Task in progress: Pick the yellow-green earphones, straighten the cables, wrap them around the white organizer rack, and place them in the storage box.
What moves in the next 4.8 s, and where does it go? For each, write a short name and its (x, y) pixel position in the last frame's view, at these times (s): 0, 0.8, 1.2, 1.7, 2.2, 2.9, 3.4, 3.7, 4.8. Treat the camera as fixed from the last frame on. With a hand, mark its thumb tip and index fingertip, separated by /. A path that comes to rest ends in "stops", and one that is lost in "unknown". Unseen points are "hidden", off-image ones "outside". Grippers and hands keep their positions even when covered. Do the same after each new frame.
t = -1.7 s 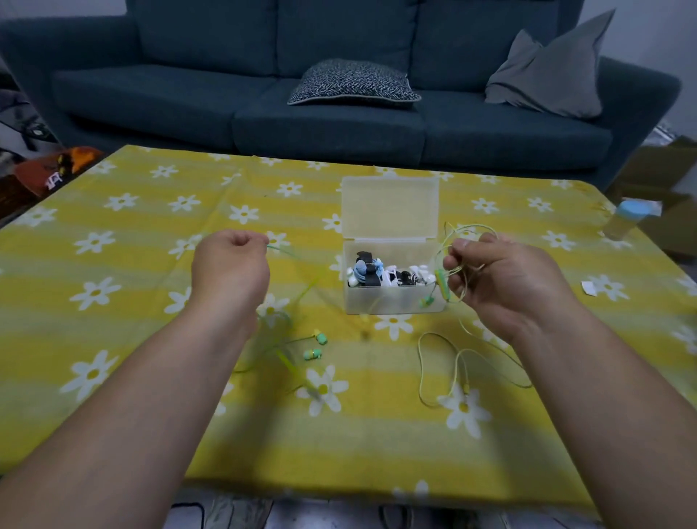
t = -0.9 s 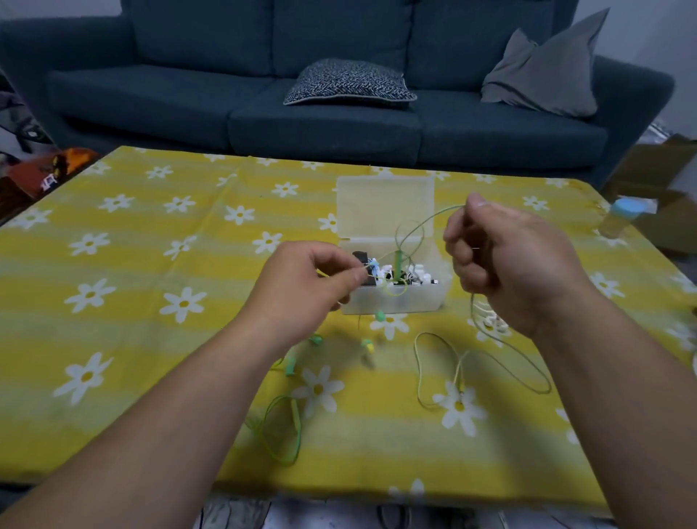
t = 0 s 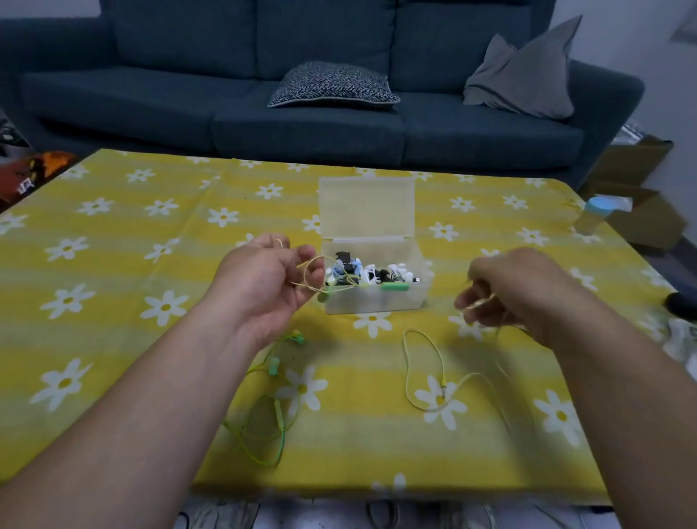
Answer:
yellow-green earphones with yellow cable: (387, 288) (369, 301) (380, 273) (391, 272) (395, 281) (394, 276) (406, 291) (406, 289) (404, 305)
left hand: (300, 281)/(291, 248) (336, 280)/(335, 244) (335, 289)/(323, 254) (333, 263)/(335, 233) (354, 250)/(350, 247) (329, 216)/(343, 249) (343, 259)/(345, 272) (394, 283)/(391, 265) (374, 269)/(378, 265)
right hand: (474, 279)/(473, 294) (366, 313)/(364, 317) (398, 262)/(378, 280) (430, 273)/(411, 278) (438, 267)/(412, 274) (443, 269)/(423, 276) (430, 255)/(413, 272) (419, 252)/(406, 276) (405, 273)/(395, 298)

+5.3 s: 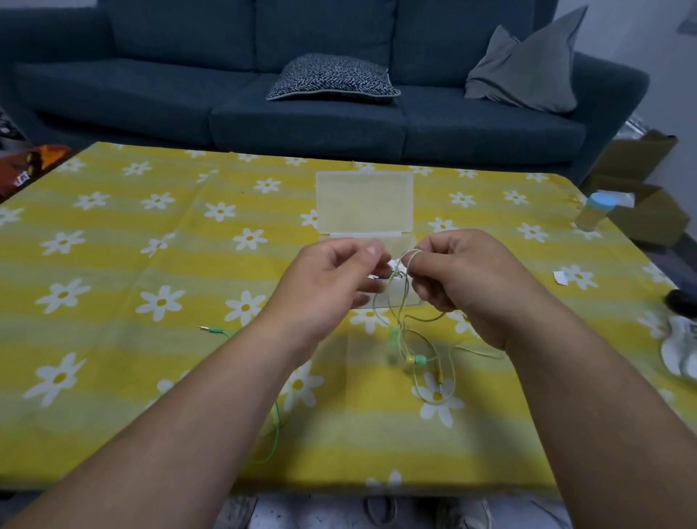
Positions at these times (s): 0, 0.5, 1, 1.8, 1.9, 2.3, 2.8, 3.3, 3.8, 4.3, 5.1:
yellow-green earphones with yellow cable: (401, 305) (398, 289) (393, 270) (383, 293) (383, 293) (390, 291) (396, 284) (420, 285) (436, 318) (446, 320) (457, 357)
left hand: (378, 251)/(391, 262) (354, 262)/(364, 272) (317, 239)/(333, 236) (349, 240)/(368, 239) (347, 239)/(366, 238) (349, 248)/(358, 264) (332, 277)/(349, 282) (340, 231)/(344, 242) (329, 252)/(328, 278) (412, 267)/(401, 301) (409, 321)/(397, 349)
right hand: (402, 259)/(414, 277) (430, 246)/(434, 262) (457, 249)/(455, 254) (382, 274)/(380, 281) (382, 272)/(385, 273) (407, 258)/(402, 265) (429, 220)/(412, 244) (467, 216)/(470, 242) (481, 216)/(464, 231) (462, 253)/(464, 272) (500, 310)/(495, 296)

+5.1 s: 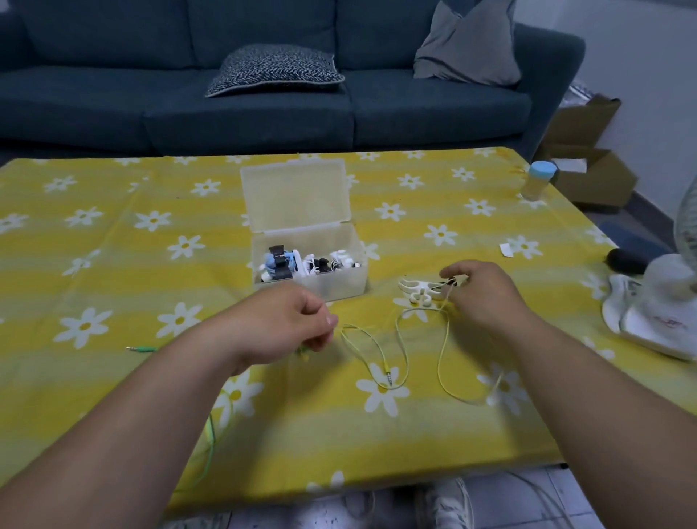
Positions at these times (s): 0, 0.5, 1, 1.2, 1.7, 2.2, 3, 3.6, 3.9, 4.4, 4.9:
yellow-green earphones with yellow cable: (397, 344) (379, 351) (342, 347) (334, 348) (334, 344) (324, 349) (323, 350) (332, 347) (350, 322) (373, 301) (379, 323)
white organizer rack: (425, 290) (405, 269) (306, 267) (292, 266) (302, 269) (297, 271) (303, 271) (317, 265) (317, 291) (293, 292) (299, 301)
left hand: (338, 314)/(327, 345) (314, 309)/(318, 311) (295, 263)/(303, 251) (272, 249)/(284, 247) (292, 253)/(309, 255) (288, 256)/(296, 255) (311, 284)/(308, 249) (311, 264)/(306, 238) (309, 287)/(315, 276) (285, 291)/(292, 280) (289, 302)/(299, 292)
right hand: (443, 289)/(438, 275) (412, 282)/(407, 252) (326, 293)/(309, 235) (342, 273)/(307, 221) (318, 270)/(300, 257) (307, 262)/(309, 265) (303, 250)/(324, 266) (336, 250)/(344, 270) (401, 195)/(394, 205) (517, 194)/(509, 194) (511, 217)/(519, 216)

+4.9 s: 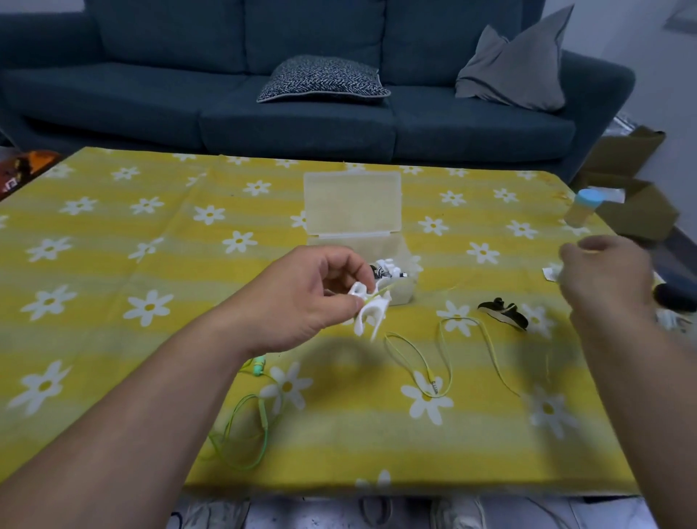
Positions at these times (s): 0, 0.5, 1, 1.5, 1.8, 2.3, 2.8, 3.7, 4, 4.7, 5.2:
yellow-green earphones with yellow cable: (436, 333) (419, 330) (413, 325) (389, 312) (374, 306) (423, 323) (406, 333) (420, 330) (417, 323) (416, 322) (387, 304)
white organizer rack: (371, 304) (361, 299) (373, 299) (363, 256) (346, 248) (390, 293) (376, 256) (387, 297) (399, 292) (396, 284) (356, 247)
left hand: (361, 304)/(373, 296) (357, 297)/(364, 286) (362, 303)/(373, 288) (352, 263)/(356, 244) (340, 252)/(343, 235) (379, 298)/(392, 281) (366, 270)/(369, 249) (380, 304)/(391, 286) (392, 304)/(399, 280) (392, 299)/(394, 272) (351, 261)/(350, 239)
right hand: (571, 243)/(577, 243) (399, 281)/(399, 299) (395, 258)/(404, 276) (372, 277)/(366, 302) (364, 290)/(356, 321) (423, 229)/(423, 259) (378, 284)/(377, 318) (405, 248)/(408, 279) (410, 241)/(414, 263) (415, 230)/(417, 257) (375, 285)/(370, 320)

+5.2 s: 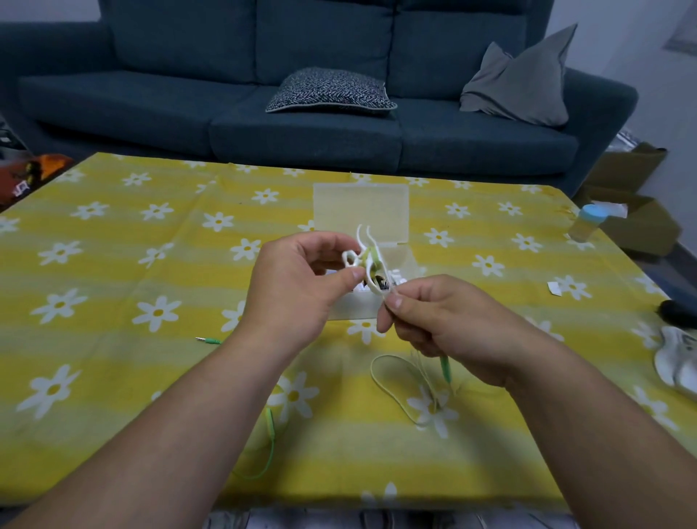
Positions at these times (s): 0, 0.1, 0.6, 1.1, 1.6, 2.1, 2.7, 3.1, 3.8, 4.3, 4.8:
yellow-green earphones with yellow cable: (397, 316) (394, 311) (406, 322) (420, 318) (385, 296) (377, 283) (413, 308) (425, 308) (421, 294) (423, 297) (376, 258)
white organizer rack: (367, 260) (363, 261) (381, 303) (410, 308) (363, 257) (352, 257) (394, 306) (407, 306) (408, 289) (410, 292) (361, 256)
left hand: (362, 273)/(362, 251) (359, 273)/(359, 251) (378, 309)/(388, 285) (401, 322)/(410, 293) (357, 271)/(357, 247) (356, 270)/(354, 246) (388, 314)/(398, 292) (396, 317)/(408, 292) (400, 309)/(405, 278) (400, 312)/(407, 281) (360, 267)/(358, 244)
right hand: (385, 297)/(380, 332) (383, 302)/(380, 333) (407, 279)/(413, 296) (419, 255)/(417, 276) (386, 283)/(370, 313) (385, 285)/(383, 321) (416, 258)/(422, 281) (419, 253)/(426, 272) (418, 243)/(418, 269) (403, 267)/(413, 281) (391, 277)/(379, 303)

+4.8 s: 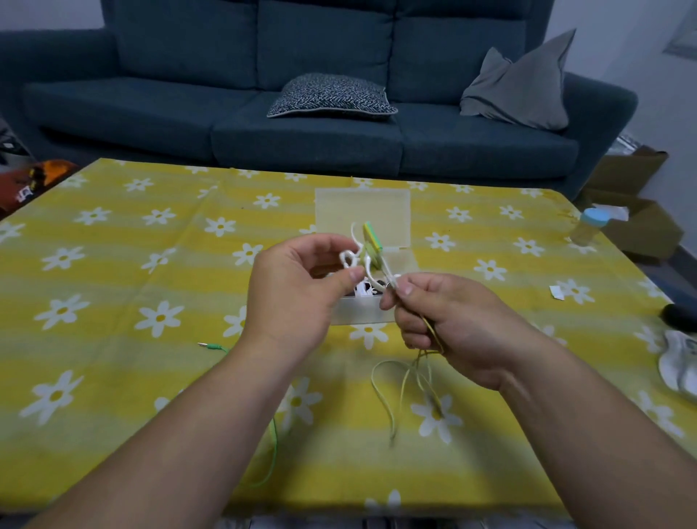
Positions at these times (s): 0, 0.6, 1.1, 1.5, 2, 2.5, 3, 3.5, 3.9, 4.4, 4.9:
yellow-green earphones with yellow cable: (379, 264) (366, 260) (365, 264) (388, 285) (416, 298) (347, 242) (280, 226) (342, 225) (351, 241) (386, 289) (411, 285)
white organizer rack: (364, 262) (346, 252) (348, 258) (375, 285) (400, 302) (339, 245) (279, 232) (335, 236) (344, 253) (374, 293) (400, 290)
left hand: (363, 273)/(361, 250) (345, 260)/(340, 242) (347, 270)/(348, 250) (357, 297)/(375, 282) (391, 317)/(399, 296) (336, 250)/(330, 238) (280, 231)/(269, 224) (336, 246)/(328, 229) (346, 263)/(338, 244) (370, 300)/(378, 284) (394, 307)/(396, 281)
right hand: (394, 283)/(382, 309) (410, 310)/(384, 312) (384, 298)/(378, 325) (403, 280)/(398, 303) (419, 257)/(417, 271) (376, 323)/(361, 335) (465, 250)/(460, 283) (418, 277)/(404, 244) (377, 285)/(369, 308) (393, 265)/(393, 288) (403, 280)/(395, 300)

